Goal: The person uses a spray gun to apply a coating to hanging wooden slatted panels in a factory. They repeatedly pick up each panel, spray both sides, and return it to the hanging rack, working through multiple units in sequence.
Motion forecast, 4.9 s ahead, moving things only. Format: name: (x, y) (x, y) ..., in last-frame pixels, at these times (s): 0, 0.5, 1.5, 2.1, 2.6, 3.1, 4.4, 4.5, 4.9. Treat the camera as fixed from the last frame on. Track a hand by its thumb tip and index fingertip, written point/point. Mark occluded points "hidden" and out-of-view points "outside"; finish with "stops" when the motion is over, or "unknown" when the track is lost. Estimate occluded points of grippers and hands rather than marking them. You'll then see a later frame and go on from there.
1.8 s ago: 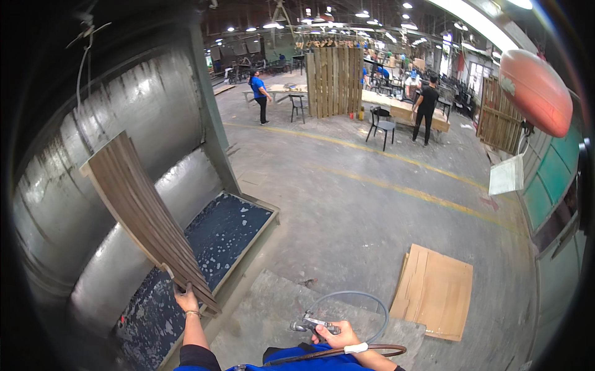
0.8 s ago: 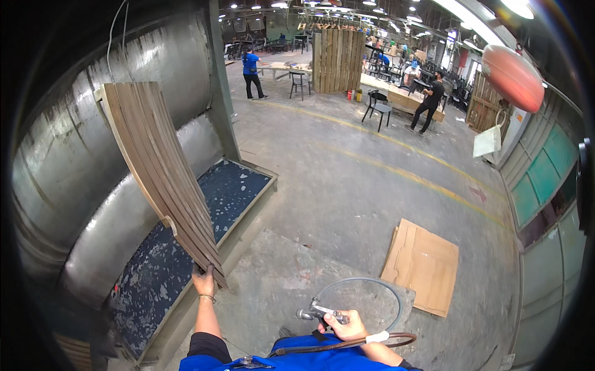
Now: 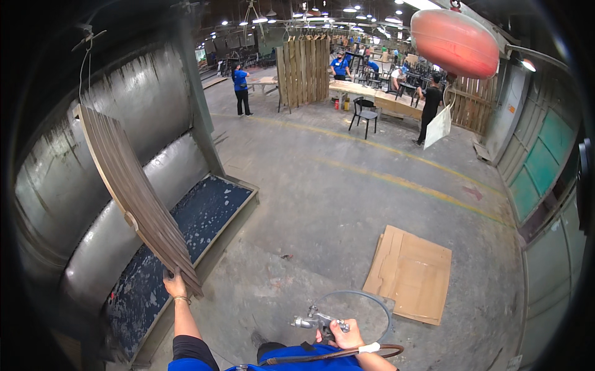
wooden slatted panel: (138, 199) (141, 203) (150, 208) (140, 202) (137, 213) (149, 226) (126, 200) (127, 197) (124, 187)
metal spray gun with hose: (319, 322) (335, 316) (357, 324) (345, 311) (336, 313) (344, 329) (143, 201) (138, 188) (176, 176)
left hand: (177, 267)/(172, 267) (180, 265)/(182, 264) (191, 218)/(197, 224) (175, 187)/(176, 183) (164, 210)/(169, 202) (170, 256)/(184, 264) (165, 245)/(170, 250) (167, 243)/(172, 246) (160, 221)/(166, 223)
right hand: (331, 318)/(320, 334) (350, 313)/(334, 327) (393, 324)/(355, 333) (362, 307)/(341, 320) (350, 306)/(333, 320) (345, 334)/(344, 338) (137, 211)/(156, 204) (131, 197)/(151, 191) (175, 178)/(185, 184)

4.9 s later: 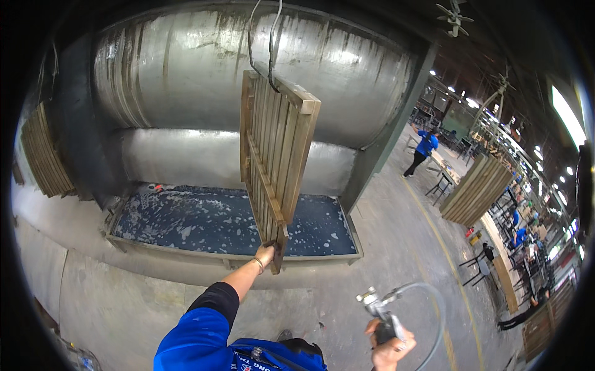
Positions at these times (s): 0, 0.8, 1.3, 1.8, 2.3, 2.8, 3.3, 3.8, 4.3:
wooden slatted panel: (271, 172) (262, 157) (251, 157) (224, 151) (224, 151) (224, 151) (224, 151) (212, 155) (216, 156)
metal spray gun with hose: (383, 313) (423, 266) (380, 295) (265, 248) (202, 192) (218, 224) (196, 257) (173, 272) (159, 253)
left hand: (274, 243)/(278, 249) (285, 217)/(291, 227) (291, 217)/(294, 221) (181, 286)/(172, 286) (153, 364)/(152, 366) (149, 291)/(141, 288) (132, 210)/(132, 207) (145, 125)/(148, 115) (150, 130)/(152, 119)
right hand: (387, 332)/(379, 327) (447, 298)/(416, 272) (388, 307)/(376, 314) (284, 254)/(263, 266) (210, 193)/(203, 206) (217, 225)/(214, 240) (190, 255)/(190, 262) (166, 269)/(184, 271) (150, 253)/(171, 253)

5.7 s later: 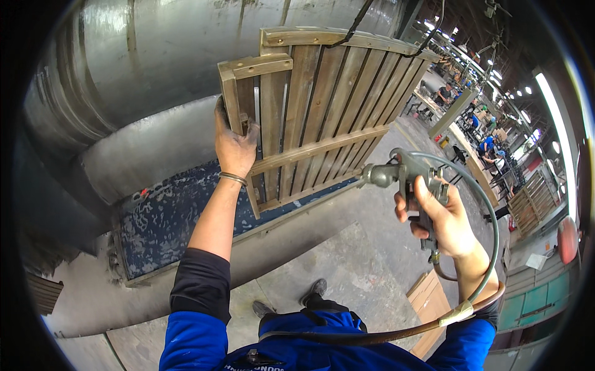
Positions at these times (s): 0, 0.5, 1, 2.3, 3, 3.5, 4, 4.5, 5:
wooden slatted panel: (321, 125) (313, 128) (304, 123) (277, 155) (282, 157) (289, 163) (289, 159) (285, 149) (270, 135)
metal spray gun with hose: (407, 174) (461, 157) (448, 232) (386, 298) (385, 295) (370, 284) (382, 264) (412, 241) (401, 252)
left hand: (252, 123)/(227, 99) (252, 122)/(224, 102) (232, 156)/(219, 148) (164, 168)/(157, 167) (165, 176)/(164, 173) (167, 179)/(165, 176) (168, 183)/(167, 179) (162, 184)/(162, 181) (152, 182)/(154, 177)
right hand: (420, 177)/(404, 183) (463, 155)/(459, 167) (449, 234)/(441, 241) (396, 303)/(381, 291) (401, 308)/(377, 289) (386, 302)/(362, 279) (398, 282)/(373, 260) (425, 256)/(407, 238) (407, 252)/(399, 245)

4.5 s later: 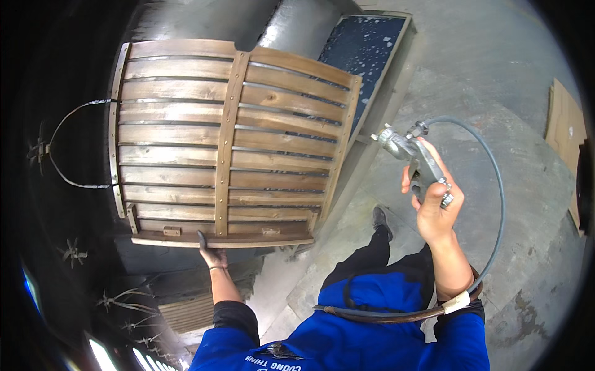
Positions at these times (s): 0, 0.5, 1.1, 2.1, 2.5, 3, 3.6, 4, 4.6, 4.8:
wooden slatted panel: (228, 147) (227, 137) (220, 141) (215, 155) (218, 160) (223, 159) (224, 150) (216, 143) stops
metal spray gun with hose: (411, 154) (427, 165) (365, 183) (319, 200) (309, 214) (346, 198) (381, 142) (399, 104) (269, 36) (232, 62)
left hand: (198, 232)/(207, 224) (203, 229)/(208, 221) (203, 223)/(204, 217) (207, 224)/(208, 220) (208, 222)/(209, 219) (208, 223)/(210, 222) (209, 226)/(210, 224) (198, 227)/(198, 228) (198, 235)/(198, 234) (202, 237)/(203, 234)
right hand: (439, 187)/(416, 140) (427, 168)/(427, 147) (368, 196)/(371, 170) (322, 209)/(329, 187) (309, 220)/(319, 202) (345, 201)/(349, 191) (385, 138)/(384, 148) (414, 102)/(407, 117) (257, 23)/(295, 8) (204, 72)/(255, 36)

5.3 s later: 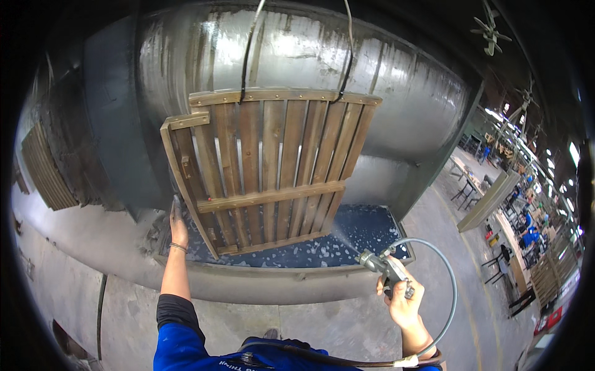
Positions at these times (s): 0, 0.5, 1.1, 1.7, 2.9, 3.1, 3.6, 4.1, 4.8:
wooden slatted panel: (265, 176) (264, 177) (264, 177) (264, 177) (255, 177) (248, 181) (254, 179) (236, 164) (198, 174)
metal spray gun with hose: (386, 268) (357, 271) (291, 267) (221, 260) (339, 23) (302, 8) hidden (403, 352) (359, 287)
left hand: (175, 200)/(180, 194) (171, 205)/(184, 201) (160, 197)/(177, 200) (163, 189)/(180, 192) (185, 252)/(185, 235) (191, 252)/(190, 234) (222, 246)/(221, 227) (264, 236)/(263, 208) (146, 217)/(142, 209)
right hand: (400, 284)/(390, 257) (372, 288)/(361, 257) (303, 267)/(290, 259) (226, 284)/(239, 253) (327, 2)/(342, 34) outside/(319, 23) unknown

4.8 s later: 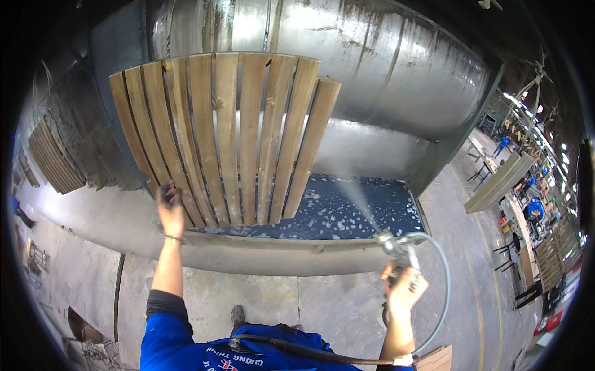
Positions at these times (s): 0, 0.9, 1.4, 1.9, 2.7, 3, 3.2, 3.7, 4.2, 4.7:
wooden slatted panel: (228, 144) (221, 127) stops
metal spray gun with hose: (402, 252) (336, 252) (374, 212) (300, 236) (272, 239) (285, 172) (228, 211) (194, 175) (186, 245) (137, 191)
left hand: (178, 190)/(172, 182) (198, 272)/(189, 259) (202, 328)/(201, 327) (211, 334)/(211, 334) (211, 317)/(213, 321) (209, 344)/(210, 346) (209, 325)/(210, 330) (198, 333)/(200, 338) (191, 302)/(194, 306) (194, 327)/(194, 332)
right hand: (405, 263)/(395, 259) (337, 252)/(333, 262) (374, 253)/(381, 210) (299, 241)/(306, 228) (269, 244)/(275, 231) (262, 247)/(301, 169) (220, 231)/(235, 202) (167, 226)/(221, 166) (177, 252)/(191, 233) (136, 223)/(139, 179)

